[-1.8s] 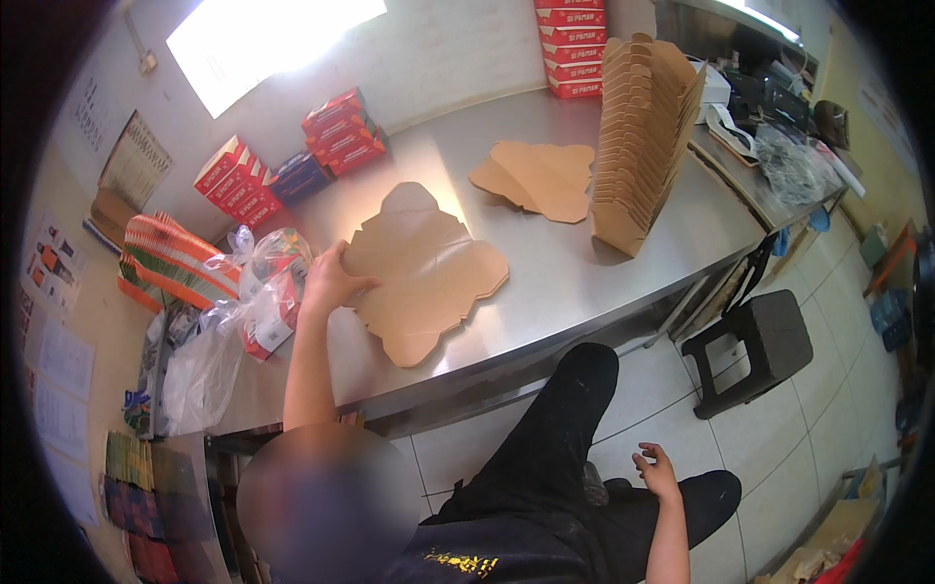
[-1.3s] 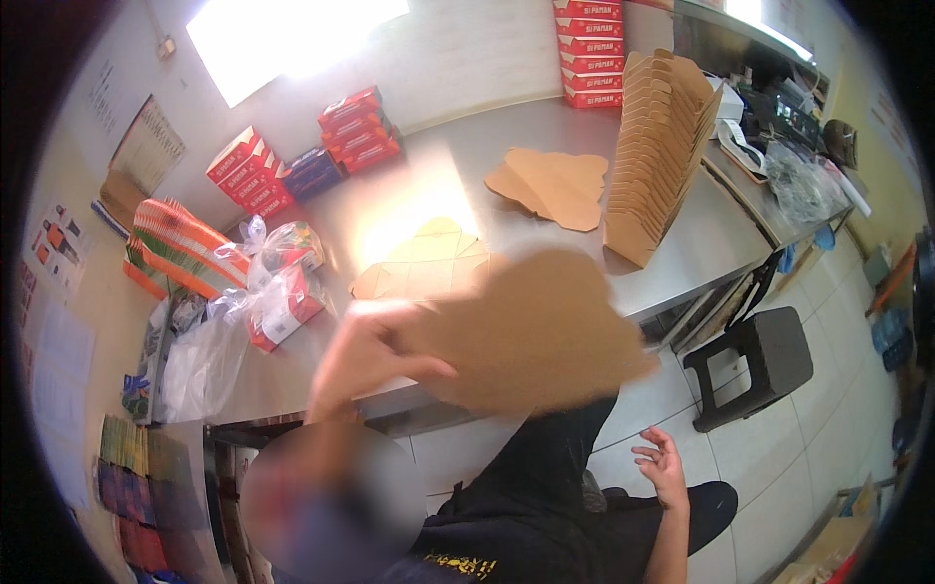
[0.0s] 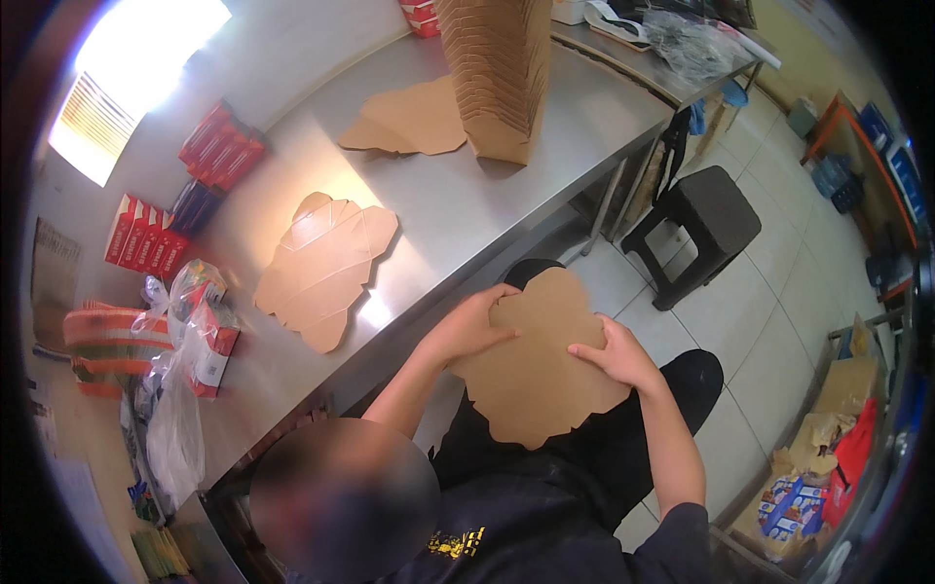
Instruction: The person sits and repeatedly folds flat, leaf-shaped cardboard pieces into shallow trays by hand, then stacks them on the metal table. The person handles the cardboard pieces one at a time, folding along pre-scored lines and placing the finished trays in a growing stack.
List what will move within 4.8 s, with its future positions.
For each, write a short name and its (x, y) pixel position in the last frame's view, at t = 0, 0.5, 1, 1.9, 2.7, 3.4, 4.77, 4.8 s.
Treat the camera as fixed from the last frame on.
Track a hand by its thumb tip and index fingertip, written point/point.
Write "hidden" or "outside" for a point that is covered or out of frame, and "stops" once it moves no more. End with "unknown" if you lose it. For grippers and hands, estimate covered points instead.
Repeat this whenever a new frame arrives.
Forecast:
brown leaf-shaped cardboard piece: (541, 359) (557, 382) (547, 394) (557, 360) (564, 362) (553, 366) (555, 351) (551, 354)
left hand: (518, 335)/(514, 302) (548, 340)/(553, 327) (535, 346)/(546, 336) (537, 331)/(536, 317) (536, 342)/(535, 328) (526, 337)/(527, 327) (528, 325)/(535, 312) (524, 323)/(531, 309)
right hand: (571, 349)/(583, 329) (597, 357)/(600, 344) (591, 372)/(600, 340) (584, 343)/(585, 317) (607, 352)/(636, 315) (585, 340)/(582, 325) (581, 336)/(589, 324) (579, 334)/(586, 322)

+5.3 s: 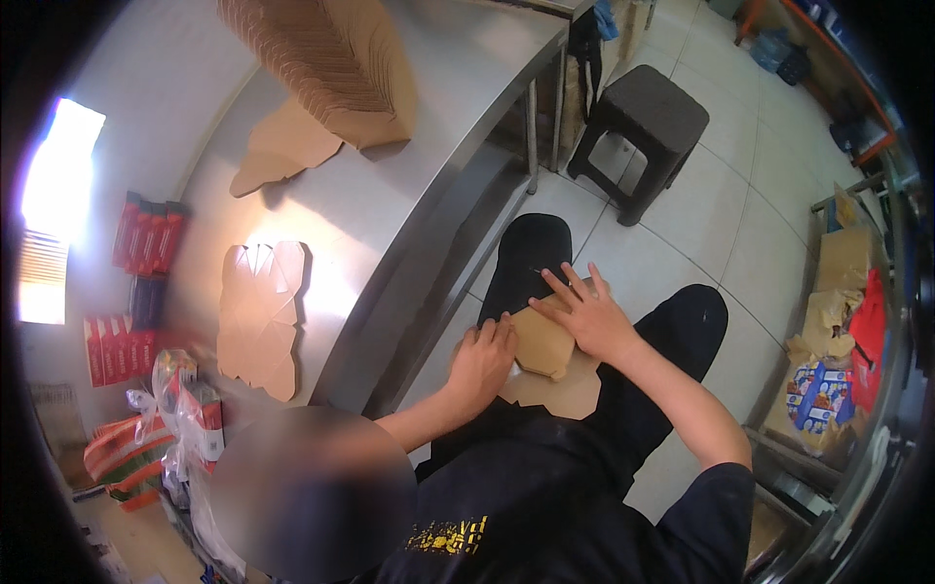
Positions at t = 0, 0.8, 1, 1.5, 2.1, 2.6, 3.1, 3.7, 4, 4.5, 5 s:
brown leaf-shaped cardboard piece: (549, 365) (519, 319) (520, 347) (523, 316) (504, 333) (507, 343) (218, 185) (285, 146) stops
left hand: (499, 350)/(507, 332) (479, 294)/(487, 290) (480, 318)/(486, 305) (477, 311)/(483, 307) (458, 310)/(469, 291) (457, 315)/(463, 307) (186, 234)/(185, 222) (256, 253)/(233, 248) (258, 335)/(224, 324) stops
right hand: (567, 322)/(536, 297) (539, 292)/(539, 265) (548, 300)/(534, 285) (565, 305)/(580, 269) (540, 289)/(526, 273) (567, 282)/(562, 253) (598, 291)/(605, 268) (608, 306)/(615, 283) (597, 297)/(600, 271) (600, 310)/(605, 286) (597, 312)/(600, 289)

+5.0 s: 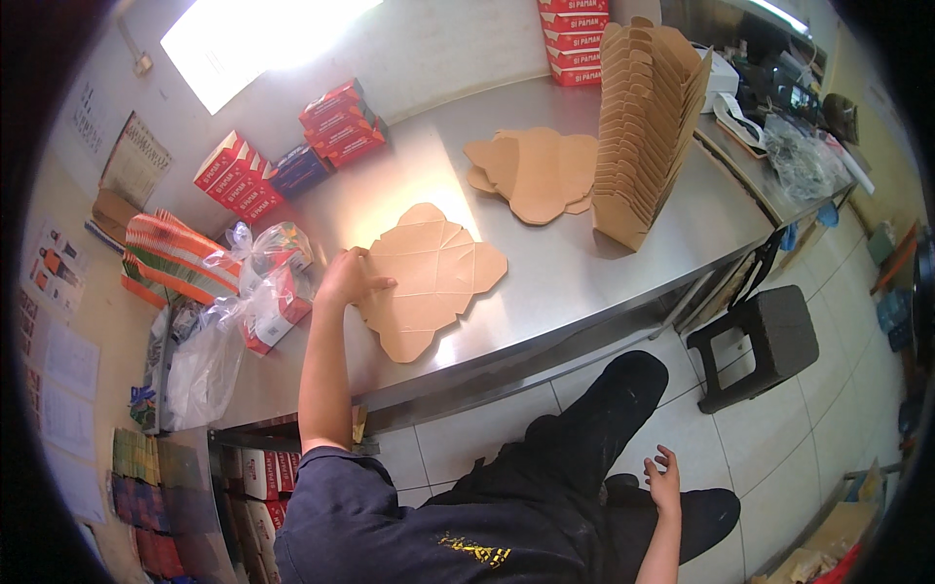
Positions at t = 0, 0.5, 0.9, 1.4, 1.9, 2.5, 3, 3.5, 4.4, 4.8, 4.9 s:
brown leaf-shaped cardboard piece: (428, 279) (426, 277) (426, 277) (426, 274) (426, 274) (446, 248) (625, 438) (618, 416) (625, 426) (617, 433) (616, 432)
left hand: (393, 287)/(362, 256) (392, 287)/(358, 250) (391, 287)/(358, 250) (388, 286)/(354, 241) (389, 284)/(356, 238) (382, 265)/(362, 237) (593, 416)/(584, 384) (602, 381)/(606, 356) (610, 384)/(625, 358) (558, 368)/(545, 343) (559, 364)/(548, 337)

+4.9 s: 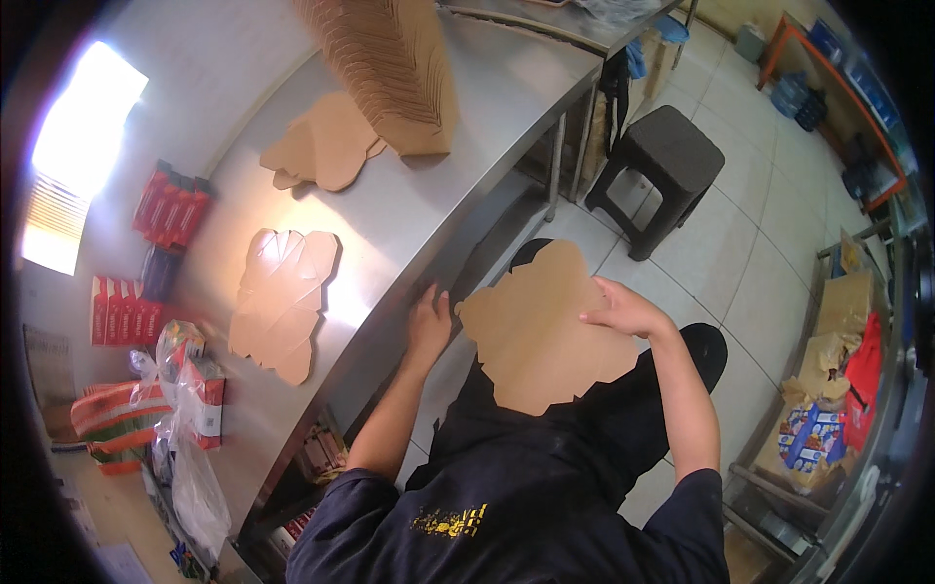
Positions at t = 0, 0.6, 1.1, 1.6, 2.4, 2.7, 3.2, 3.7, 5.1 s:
brown leaf-shaped cardboard piece: (544, 328) (532, 334) (527, 364) (547, 310) (522, 352) (523, 362) (524, 314) (519, 322) (519, 324)
left hand: (455, 295)/(433, 276) (503, 315)/(505, 297) (493, 333)/(506, 321) (451, 263)/(513, 288) (490, 313)/(503, 303) (488, 329)/(506, 312) (492, 309)/(497, 312) (487, 309)/(495, 298) (481, 311)/(489, 299)
right hand: (581, 317)/(574, 289) (564, 308)/(558, 292) (560, 340)/(545, 316) (585, 296)/(578, 278) (554, 305)/(532, 297) (557, 318)/(530, 308) (561, 308)/(569, 288) (553, 303)/(550, 291) (553, 298)/(549, 286)

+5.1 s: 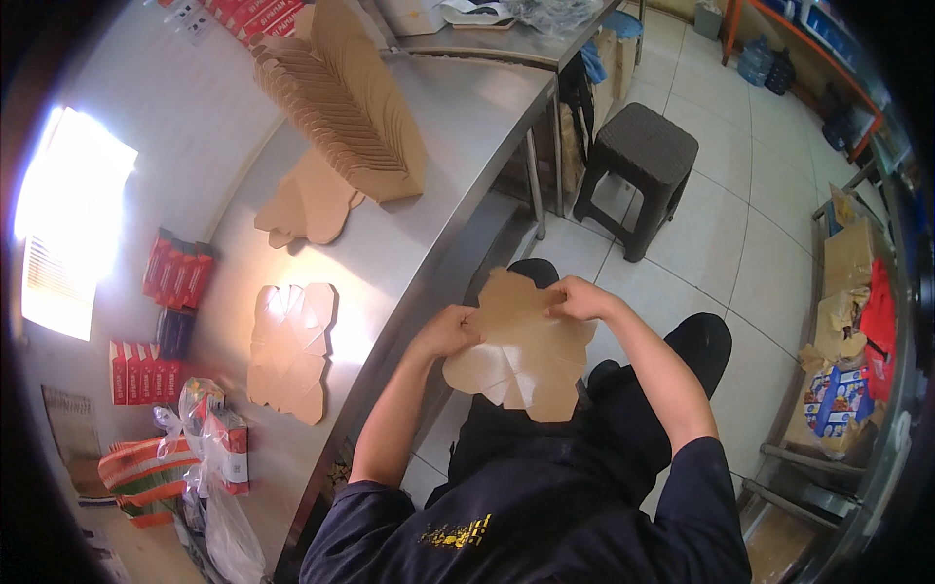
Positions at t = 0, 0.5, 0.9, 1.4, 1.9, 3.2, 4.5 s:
brown leaf-shaped cardboard piece: (520, 345) (536, 376) (529, 340) (521, 344) (522, 376) (306, 208) (306, 208)
brown leaf-shaped cardboard piece: (291, 350) (291, 350) (291, 350) (291, 350) (291, 350) (311, 343) (275, 340)
left hand: (479, 337)/(486, 324) (491, 366)/(504, 343) (490, 336)/(493, 331) (484, 328)/(492, 320) (483, 356)/(490, 342) (279, 354)/(252, 350) (245, 365)/(222, 342)
right hand: (548, 314)/(543, 303) (563, 337)/(536, 323) (565, 336)/(571, 314) (553, 317)/(547, 308) (565, 335)/(559, 301) (590, 332)/(587, 327) (590, 338)/(585, 333)

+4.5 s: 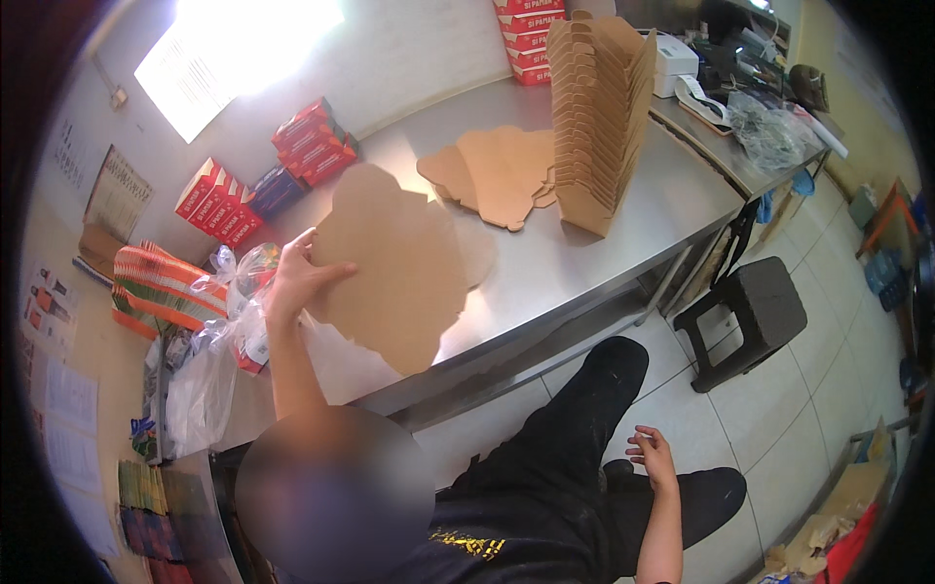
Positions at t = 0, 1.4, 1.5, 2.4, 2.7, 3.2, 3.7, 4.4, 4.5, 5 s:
brown leaf-shaped cardboard piece: (390, 267) (567, 446) (571, 442) (563, 446) (566, 454) (613, 416) (564, 442) (614, 398) (623, 410) (566, 439)
left hand: (355, 272)/(343, 236) (569, 398)/(585, 390) (574, 394)/(587, 386) (557, 398)/(570, 393) (550, 416)/(570, 407) (593, 354)/(606, 383) (560, 398)/(573, 392) (584, 376)/(598, 395) (571, 346)/(607, 390) (559, 393)/(569, 385)
right hand: (638, 435)/(636, 428) (628, 440)/(637, 408) (632, 435)/(647, 408) (606, 416)/(601, 400) (610, 434)/(607, 409) (643, 406)/(641, 394) (606, 413)/(607, 399) (654, 405)/(656, 392) (660, 400)/(657, 387) (620, 411)/(613, 396)

